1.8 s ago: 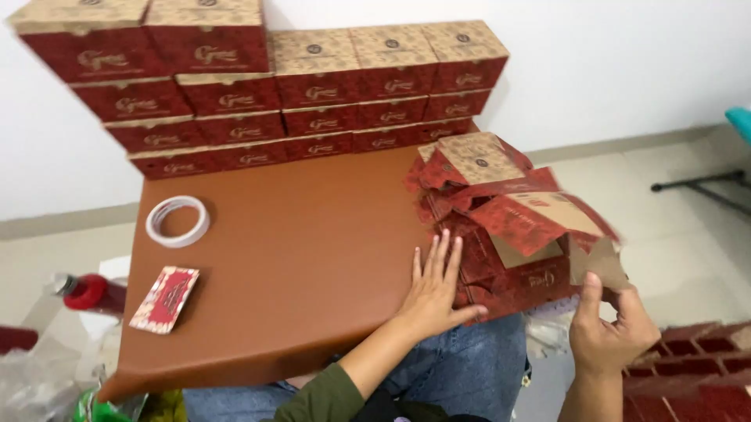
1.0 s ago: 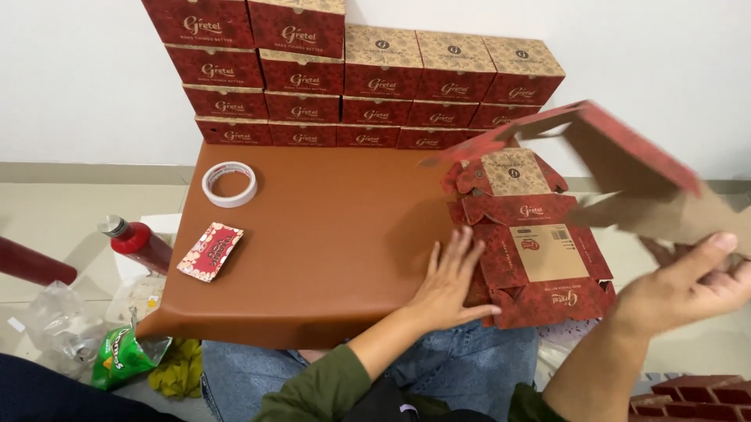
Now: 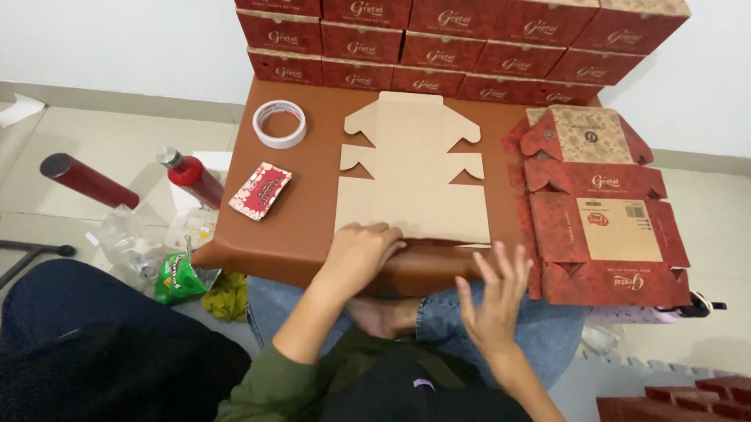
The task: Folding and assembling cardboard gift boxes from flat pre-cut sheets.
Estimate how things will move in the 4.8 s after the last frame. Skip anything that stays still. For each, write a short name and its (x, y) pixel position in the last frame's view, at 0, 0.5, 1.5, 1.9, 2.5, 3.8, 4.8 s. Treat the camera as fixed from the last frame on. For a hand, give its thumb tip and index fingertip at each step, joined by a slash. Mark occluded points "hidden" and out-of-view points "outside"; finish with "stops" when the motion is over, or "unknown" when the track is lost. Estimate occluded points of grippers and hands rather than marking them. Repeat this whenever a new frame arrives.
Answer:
red and tan cardboard gift box: (412, 178) (414, 177) (414, 218) (424, 212) (421, 212) (420, 223) (414, 226)
left hand: (400, 242)/(390, 242) (371, 245)/(380, 221) (342, 270)/(355, 260) (363, 218)/(349, 202) (359, 221)/(346, 195) (421, 236)/(419, 200) (433, 262)/(431, 244)
right hand: (459, 278)/(478, 253) (393, 266)/(414, 229) (490, 284)/(477, 271) (480, 230)/(509, 204) (362, 225)/(365, 191) (442, 275)/(473, 238) (449, 266)/(465, 247)

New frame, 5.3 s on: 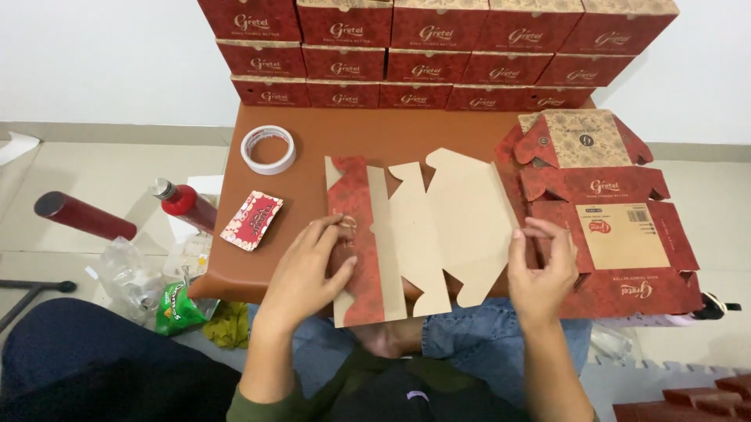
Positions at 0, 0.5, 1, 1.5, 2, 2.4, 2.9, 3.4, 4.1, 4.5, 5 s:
red and tan cardboard gift box: (417, 237) (386, 237) (391, 242) (387, 243) (404, 171) (408, 156) (400, 179) (414, 182) (410, 180) stops
left hand: (352, 266)/(350, 240) (365, 272)/(357, 222) (362, 269)/(373, 234) (360, 270)/(364, 223) (405, 271)/(407, 236) (386, 222)/(383, 178) (392, 259)/(400, 258) (405, 283)/(403, 266) (430, 268)/(425, 216) (434, 265)/(430, 227) (432, 268)/(431, 229)
right hand: (515, 230)/(524, 220) (404, 273)/(407, 235) (389, 161)/(402, 130) (408, 311)/(421, 244) (462, 126)/(464, 125) (455, 184)/(448, 162) (471, 244)/(465, 246) (456, 278)/(445, 255) (446, 267)/(454, 236) (453, 220)/(440, 194) (448, 196)/(437, 173)

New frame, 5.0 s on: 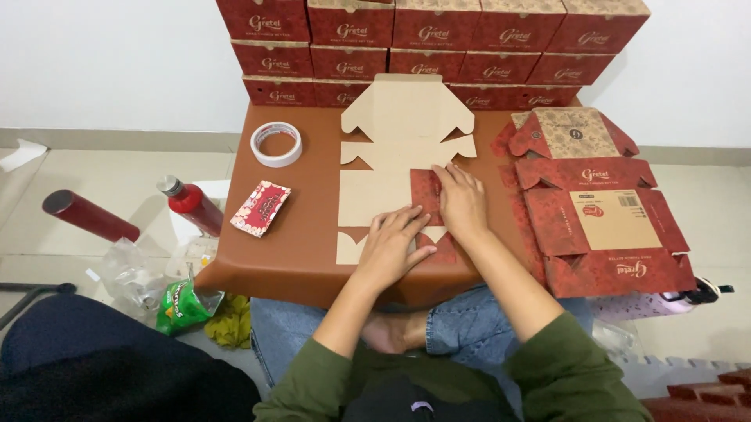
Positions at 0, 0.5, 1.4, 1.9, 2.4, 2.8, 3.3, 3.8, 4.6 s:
red and tan cardboard gift box: (406, 173) (401, 174) (391, 178) (398, 179) (395, 179) (399, 189) (403, 201) (413, 197) (414, 194)
left hand: (432, 253)/(430, 218) (431, 253)/(429, 218) (371, 263)/(317, 227) (390, 268)/(387, 250) (389, 264)/(359, 237) (385, 275)/(332, 237) (379, 285)/(347, 248) (411, 261)/(408, 232) (396, 209)/(381, 174)
right hand: (445, 189)/(433, 168) (444, 171)/(432, 152) (443, 263)/(441, 234) (441, 260)/(429, 242) (402, 277)/(395, 243) (410, 294)/(406, 255) (423, 297)/(412, 266) stops

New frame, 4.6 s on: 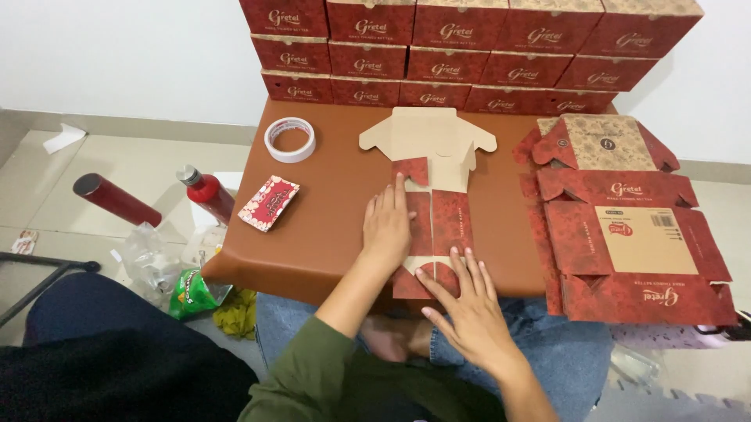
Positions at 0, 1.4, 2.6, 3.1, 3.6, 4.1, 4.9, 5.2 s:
red and tan cardboard gift box: (429, 199) (432, 203) (425, 225) (446, 215) (444, 223) (438, 226) (407, 221) (436, 195)
left hand: (411, 212)/(397, 176) (404, 172)/(397, 152) (339, 252)/(329, 225) (454, 244)/(456, 235) (447, 240)/(450, 239) (445, 248)/(446, 247) (449, 265)/(456, 269) (392, 234)/(400, 225)
right hand: (426, 309)/(421, 270) (449, 144)/(448, 125) (532, 276)/(544, 264) (501, 259)/(503, 255) (493, 252)/(493, 251) (478, 264)/(479, 265) (524, 246)/(509, 237) (526, 273)/(517, 269)

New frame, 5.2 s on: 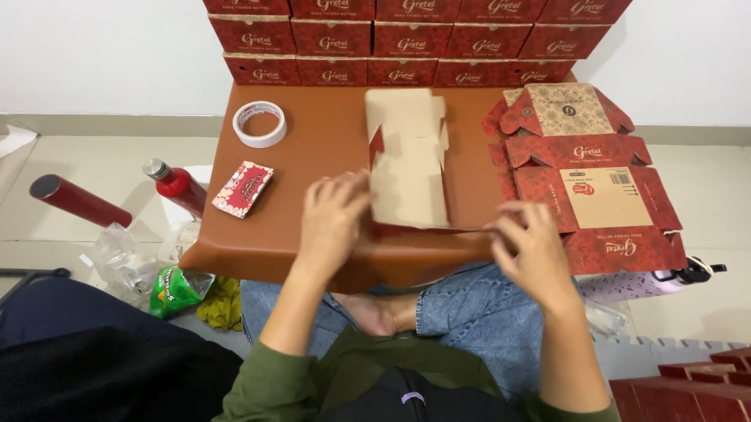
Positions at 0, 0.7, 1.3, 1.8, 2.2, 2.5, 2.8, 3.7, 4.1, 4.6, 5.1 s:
red and tan cardboard gift box: (408, 166) (390, 170) (395, 159) (397, 161) (387, 163) (378, 162) (387, 183) (391, 182) (398, 185) stops
left hand: (367, 208)/(375, 198) (362, 242)/(354, 244) (383, 215)/(383, 205) (375, 212)/(372, 208) (374, 216)/(372, 213) (382, 218)/(381, 216) (359, 219)/(362, 201) (329, 189)/(338, 191) (378, 212)/(382, 208) (290, 199)/(289, 176) (250, 201)/(249, 190)
right hand: (498, 236)/(489, 233) (387, 210)/(387, 209) (411, 199)/(398, 187) (451, 181)/(442, 183) (409, 191)/(402, 193) (401, 199)/(388, 199) (454, 187)/(428, 175) (407, 236)/(403, 232) (404, 234)/(396, 228) (400, 260)/(400, 221) (380, 244)/(377, 239)

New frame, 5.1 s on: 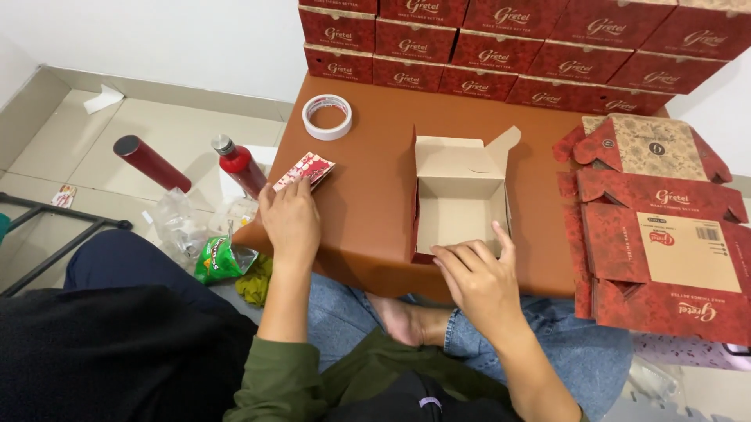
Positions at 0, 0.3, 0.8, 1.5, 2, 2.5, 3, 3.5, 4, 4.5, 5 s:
red and tan cardboard gift box: (461, 202) (463, 200) (463, 200) (469, 203) (473, 193) (474, 213) (475, 213) (474, 211) (474, 209) (474, 197) outside
red floral card: (303, 175) (375, 185) (462, 205) (460, 209) (460, 209) (460, 209) hidden hidden hidden hidden hidden
left hand: (308, 190)/(308, 179) (354, 196)/(361, 193) (415, 187)/(416, 177) (429, 127)/(406, 111) (406, 171)/(413, 127) (421, 208)/(425, 169) (416, 222)/(437, 186) (428, 236)/(431, 217) (427, 235)/(430, 228) (423, 230)/(429, 217) (500, 20)/(507, 5)
right hand: (436, 255)/(433, 249) (449, 249)/(456, 222) (477, 208)/(474, 212) (511, 135)/(519, 127) (556, 192)/(571, 153) (529, 221)/(541, 176) (521, 237)/(516, 196) (518, 247)/(522, 230) (516, 248)/(512, 248) (509, 246)/(515, 233) (593, 48)/(609, 22)

